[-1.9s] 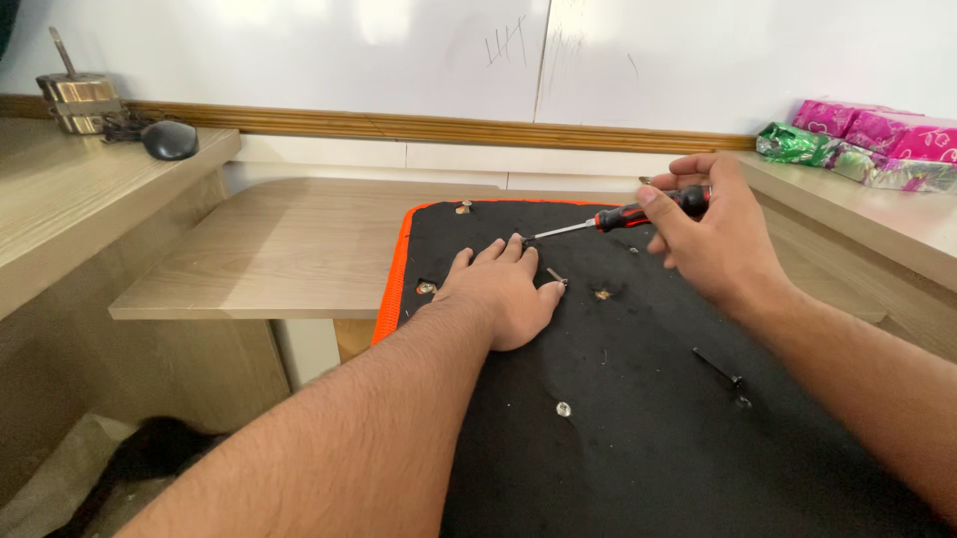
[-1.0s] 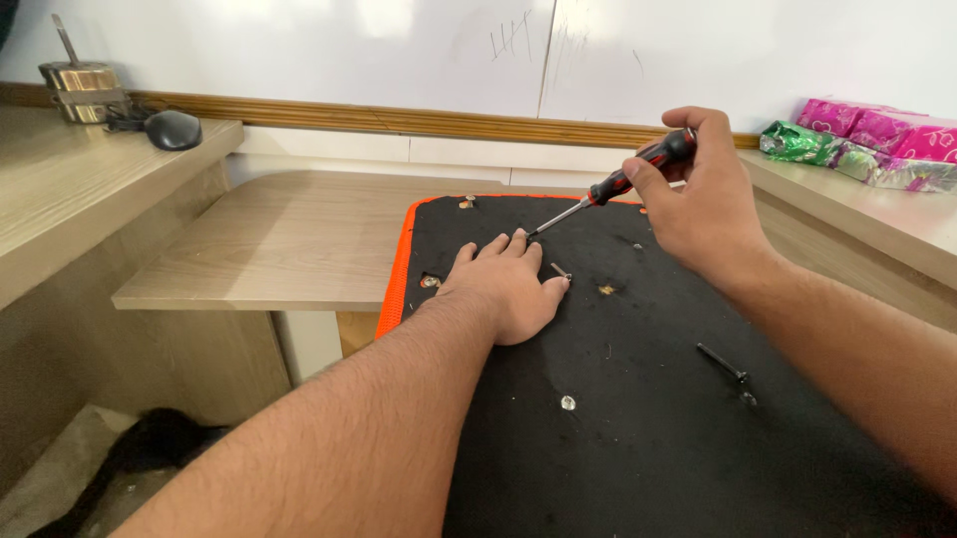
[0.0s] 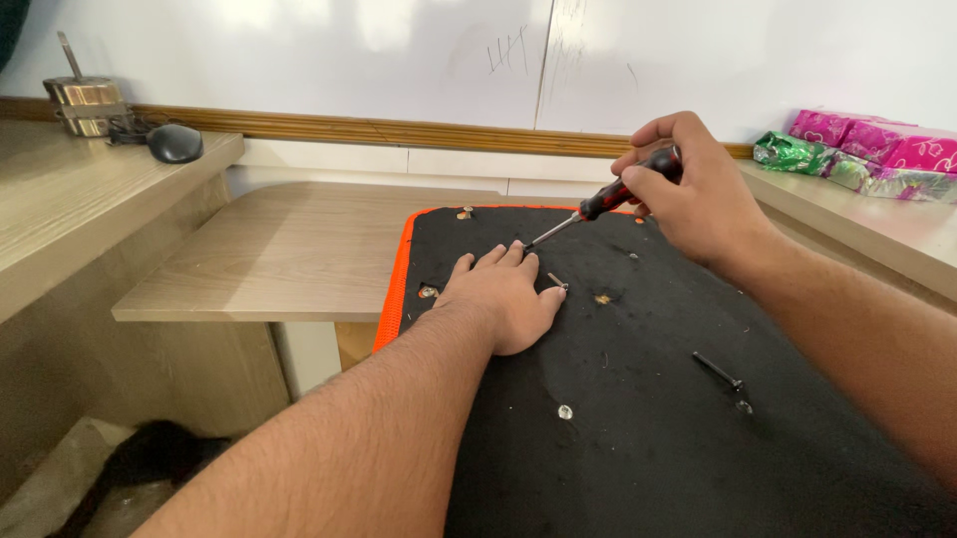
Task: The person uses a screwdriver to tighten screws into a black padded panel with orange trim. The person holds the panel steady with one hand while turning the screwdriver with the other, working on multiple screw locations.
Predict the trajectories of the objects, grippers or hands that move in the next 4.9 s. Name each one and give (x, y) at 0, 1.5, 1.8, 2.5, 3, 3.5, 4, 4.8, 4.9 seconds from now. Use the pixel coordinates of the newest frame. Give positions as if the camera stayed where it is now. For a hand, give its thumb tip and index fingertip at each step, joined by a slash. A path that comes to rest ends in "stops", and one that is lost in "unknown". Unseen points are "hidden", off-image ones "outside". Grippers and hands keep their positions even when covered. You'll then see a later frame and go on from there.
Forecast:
red and black screwdriver: (607, 199) (616, 217) (626, 225) (629, 231) (666, 228) (649, 243) (655, 224) (626, 223) (623, 225)
right hand: (631, 166)/(638, 140) (642, 193)/(662, 186) (653, 209)/(671, 173) (666, 215)/(681, 204) (715, 216)/(703, 235) (699, 223)/(692, 240) (706, 220)/(706, 210) (667, 217)/(678, 178) (660, 216)/(669, 181)

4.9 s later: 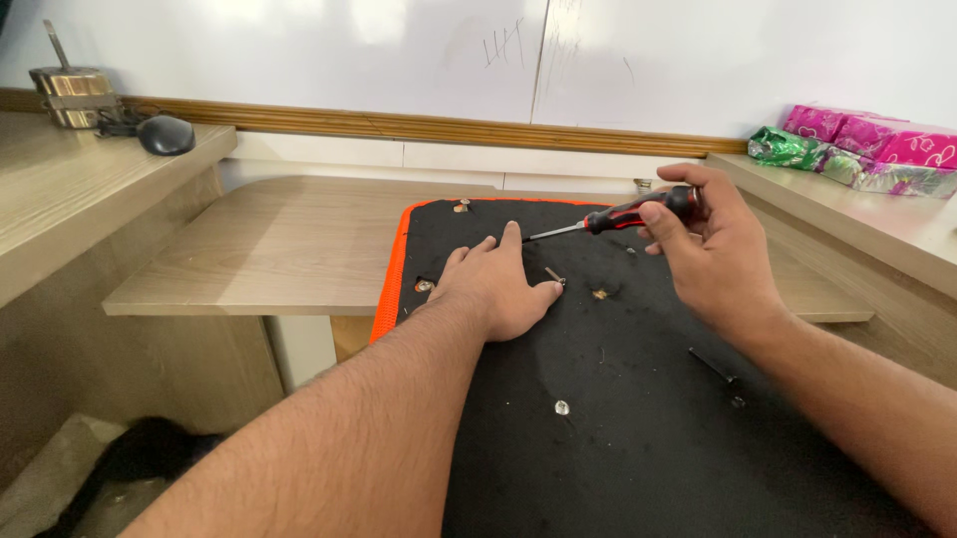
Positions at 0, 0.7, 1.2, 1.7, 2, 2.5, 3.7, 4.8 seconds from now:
red and black screwdriver: (615, 218) (608, 225) (610, 224) (649, 228) (610, 244) (604, 250) (565, 270) (595, 271)
left hand: (554, 288)/(506, 222) (552, 288)/(508, 231) (553, 287)/(511, 239) (505, 266)/(487, 265) (498, 270)/(500, 252) (524, 272)/(508, 243) (530, 257)/(511, 254) (620, 291)/(615, 247)
right hand: (651, 209)/(660, 174) (637, 231)/(637, 198) (640, 207)/(648, 204) (692, 202)/(689, 207) (639, 255)/(641, 235) (634, 259)/(630, 244) (583, 295)/(565, 260) (630, 244)/(613, 247)

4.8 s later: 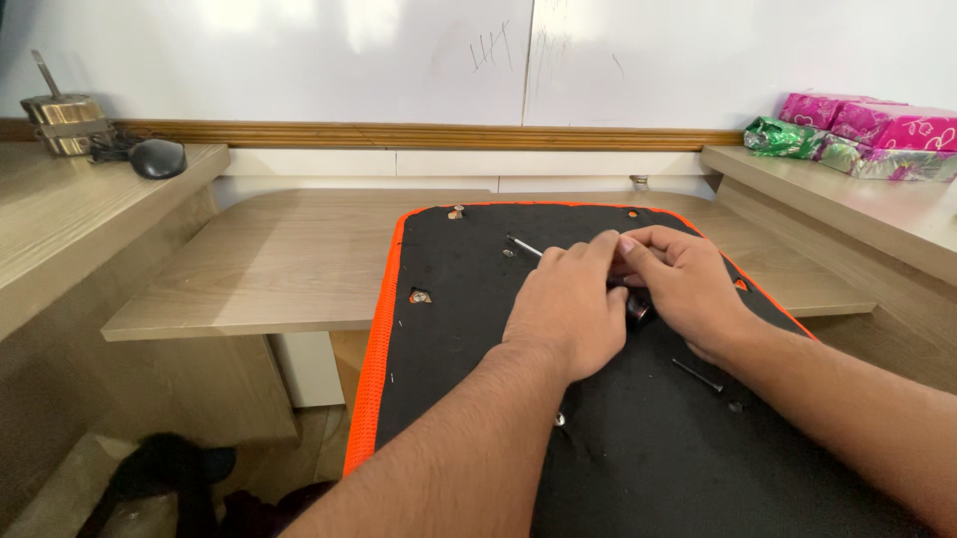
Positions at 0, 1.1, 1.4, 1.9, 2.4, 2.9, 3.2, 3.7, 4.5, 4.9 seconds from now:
long silver bolt: hidden hidden hidden hidden (612, 274) (621, 273) (626, 272) (635, 270) (618, 270) hidden
left hand: (620, 293)/(613, 248) (559, 300)/(550, 278) (559, 303)/(551, 275) (566, 305)/(546, 277) (573, 307)/(566, 276) (562, 308)/(556, 286) (556, 284)/(548, 272) (546, 288)/(545, 272) (575, 285)/(575, 279) (570, 288)/(571, 276)
right hand: (628, 244)/(611, 248) (626, 273)/(626, 257) (622, 279)/(635, 260) (629, 279)/(618, 265) (629, 277)/(615, 240) (628, 279)/(614, 252) (625, 279)/(614, 258) (634, 262)/(634, 240) (632, 262)/(611, 249) (613, 287)/(591, 269)

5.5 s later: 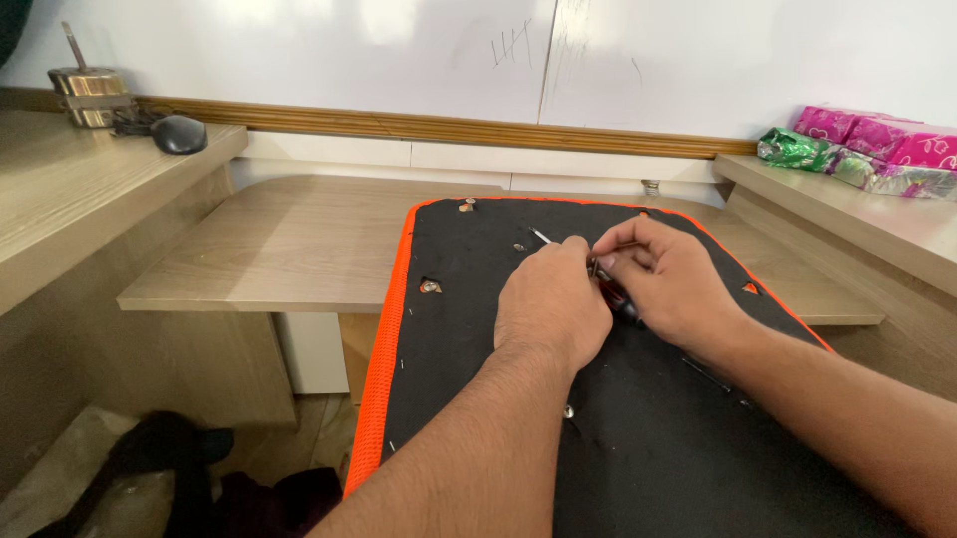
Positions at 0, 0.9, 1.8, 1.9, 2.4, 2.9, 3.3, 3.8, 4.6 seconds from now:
red and black screwdriver: (610, 291) (630, 239) (727, 190) (727, 185) (712, 181) (577, 268) (580, 279) stops
short metal screw: (592, 265) (573, 257) (541, 243) (541, 243) (547, 244) (562, 244) hidden hidden hidden
left hand: (586, 279)/(581, 271) (568, 275)/(560, 264) (540, 251)/(531, 245) (538, 254)/(531, 245) (546, 249)/(551, 240) (556, 250)/(551, 243) (549, 272)/(555, 253) stops
right hand: (610, 263)/(602, 257) (669, 230)/(661, 236) (762, 153)/(773, 155) (760, 150)/(772, 150) (753, 147)/(755, 148) (606, 286)/(602, 265) (637, 255)/(651, 256) (630, 247)/(637, 258) (624, 246)/(640, 260)

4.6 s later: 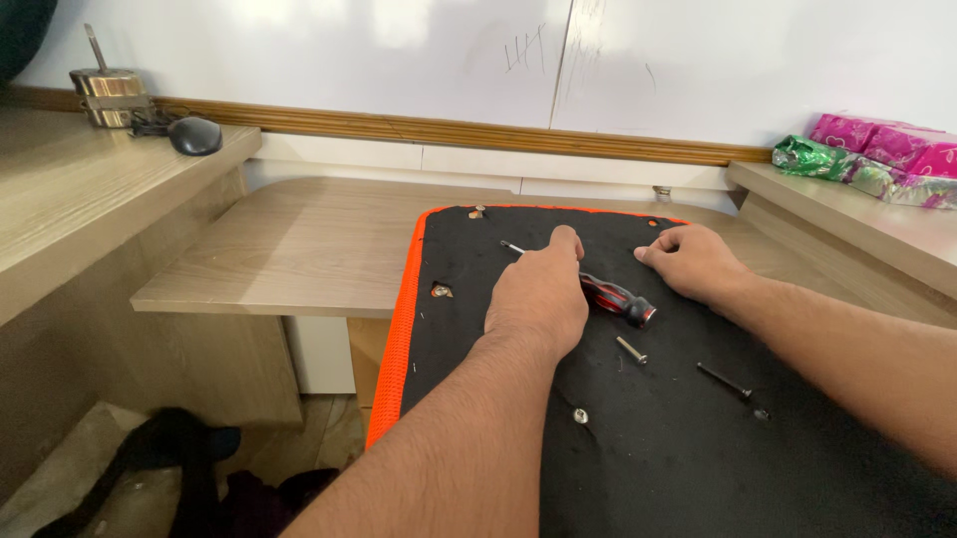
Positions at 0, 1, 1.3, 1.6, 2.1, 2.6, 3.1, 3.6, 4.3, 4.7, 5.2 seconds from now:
left hand: (563, 286)/(568, 260) (562, 282)/(567, 260) (562, 281)/(567, 259) (563, 276)/(568, 259) (563, 284)/(567, 259) (562, 287)/(566, 259) (561, 284)/(567, 259) (559, 284)/(565, 258) (560, 287)/(565, 258) (551, 255)/(552, 257) (538, 266)/(543, 255)
right hand: (636, 253)/(652, 268) (635, 254)/(647, 260) (645, 251)/(646, 250) (646, 249)/(639, 244) (637, 255)/(644, 251) (638, 258)/(640, 249) (658, 258)/(655, 254) (647, 260)/(658, 263) (643, 256)/(651, 254) (646, 261)/(662, 262) (648, 263)/(646, 255)

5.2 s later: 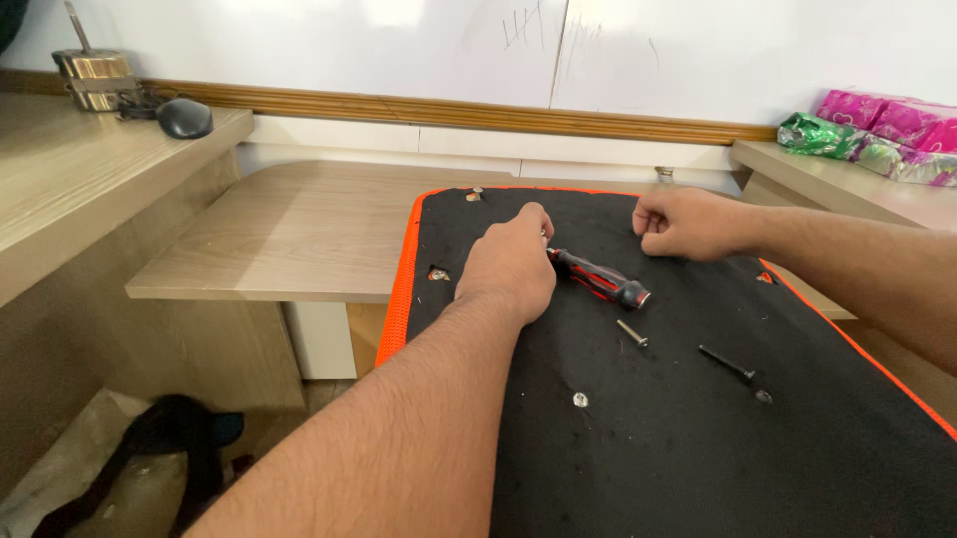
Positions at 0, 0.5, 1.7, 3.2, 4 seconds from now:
short metal screw: (544, 233) hidden hidden hidden (562, 223)
left hand: (535, 249)/(541, 238) (533, 255)/(541, 240) (532, 254)/(540, 238) (536, 250)/(541, 241) (559, 227)/(561, 222)
right hand: (648, 246)/(647, 238) (644, 244)/(647, 225) (643, 242)/(663, 246) (651, 241)/(661, 222) (736, 215)/(734, 213)

